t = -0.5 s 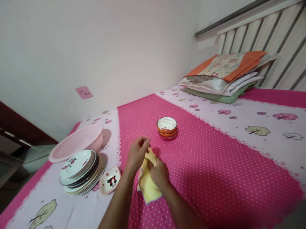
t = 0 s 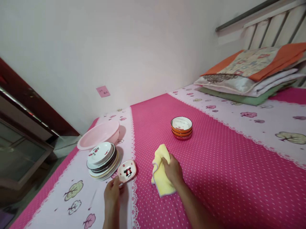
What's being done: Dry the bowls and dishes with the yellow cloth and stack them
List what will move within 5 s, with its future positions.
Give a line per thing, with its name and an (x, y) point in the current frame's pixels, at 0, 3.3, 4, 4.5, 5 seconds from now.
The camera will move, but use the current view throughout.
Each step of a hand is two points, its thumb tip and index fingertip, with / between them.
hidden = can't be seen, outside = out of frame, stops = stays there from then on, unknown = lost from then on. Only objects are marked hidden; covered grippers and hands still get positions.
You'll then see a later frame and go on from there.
yellow cloth: (162, 172) (154, 163) (152, 165) (155, 169) (158, 173)
small square dish with cat print: (126, 172) (138, 157) (141, 153) (147, 156) (143, 155)
left hand: (119, 175)/(119, 179) (132, 155)/(137, 150) (143, 153)/(145, 148) (155, 160)/(149, 147) (147, 156)/(145, 147)
right hand: (164, 157)/(165, 153) (148, 153)/(149, 144) (149, 155)/(147, 157) unknown

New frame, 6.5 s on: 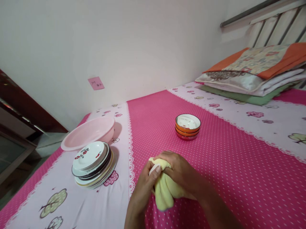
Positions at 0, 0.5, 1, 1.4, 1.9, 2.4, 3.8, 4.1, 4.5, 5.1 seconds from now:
yellow cloth: (166, 186) (164, 184) (166, 189) (168, 189) (168, 194) (175, 193) (169, 187) (174, 189) (173, 183) (176, 182)
small square dish with cat print: (153, 170) (152, 167) (151, 171) (149, 170) (149, 167) (155, 173) (153, 158) (157, 174) (153, 162) (158, 160)
left hand: (160, 165)/(164, 163) (155, 163)/(159, 163) (160, 166)/(156, 177) (147, 159)/(153, 157) (145, 159)/(149, 154) (152, 163)/(158, 160) (152, 161)/(151, 157) (154, 165)/(154, 158) (150, 163)/(150, 166) (160, 178)/(150, 148)
right hand: (159, 166)/(159, 170) (159, 166)/(158, 167) (161, 168)/(159, 167) (158, 168)/(154, 166) (159, 169)/(153, 165) (166, 167)/(162, 165) (161, 159)/(157, 155) (165, 169)/(161, 169) (163, 157)/(159, 152) (166, 156)/(162, 151)

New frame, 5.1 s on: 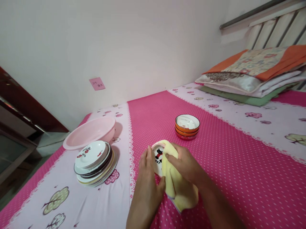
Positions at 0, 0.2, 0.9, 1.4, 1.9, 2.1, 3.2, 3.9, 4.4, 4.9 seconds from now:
yellow cloth: (176, 180) (179, 178) (179, 177) (175, 166) (170, 178) (174, 186) (195, 180) (160, 179) (191, 181) (174, 190)
small square dish with cat print: (159, 158) (159, 159) (157, 161) (147, 156) (147, 159) (147, 159) (169, 169) (167, 166) (166, 165) (149, 157)
left hand: (160, 176)/(151, 147) (163, 176)/(148, 146) (162, 175)/(145, 145) (150, 169)/(146, 148) (143, 167)/(150, 152) (144, 167)/(151, 156) (185, 196)/(163, 150) (148, 160)/(155, 148) (178, 184)/(158, 147) (160, 164)/(138, 146)
right hand: (166, 155)/(162, 150) (164, 154)/(162, 152) (171, 145)/(166, 153) (178, 138)/(169, 139) (160, 156)/(159, 156) (162, 156)/(160, 153) (174, 150)/(166, 150) (155, 164)/(144, 150) (173, 141)/(167, 142) (162, 163)/(155, 153)

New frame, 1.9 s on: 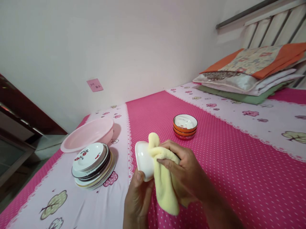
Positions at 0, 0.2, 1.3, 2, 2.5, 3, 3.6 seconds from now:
yellow cloth: (166, 179) (170, 188) (191, 181) (156, 181) (187, 182) (170, 191) (174, 188)
small square dish with cat print: (145, 160) (145, 160) (167, 170) (165, 167) (164, 166) (147, 158) (153, 159)
left hand: (140, 169)/(147, 153) (140, 169)/(148, 158) (181, 198)/(160, 151) (144, 162)/(152, 149) (175, 186)/(155, 148) (157, 165)/(135, 147) (143, 160)/(143, 157)
right hand: (156, 157)/(155, 158) (159, 157)/(156, 154) (170, 151)/(163, 151) (151, 165)/(140, 152) (170, 142)/(164, 143) (158, 165)/(152, 154) (160, 148)/(155, 155)

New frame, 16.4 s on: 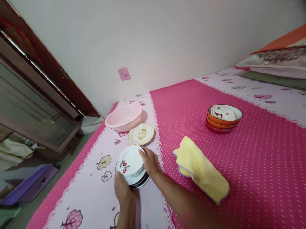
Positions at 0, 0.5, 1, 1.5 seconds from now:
yellow cloth: (200, 169) (200, 169) (194, 163) (194, 163)
right hand: (140, 151)/(139, 149) (156, 155)/(155, 148) (176, 159)/(178, 149) (179, 159)/(178, 149)

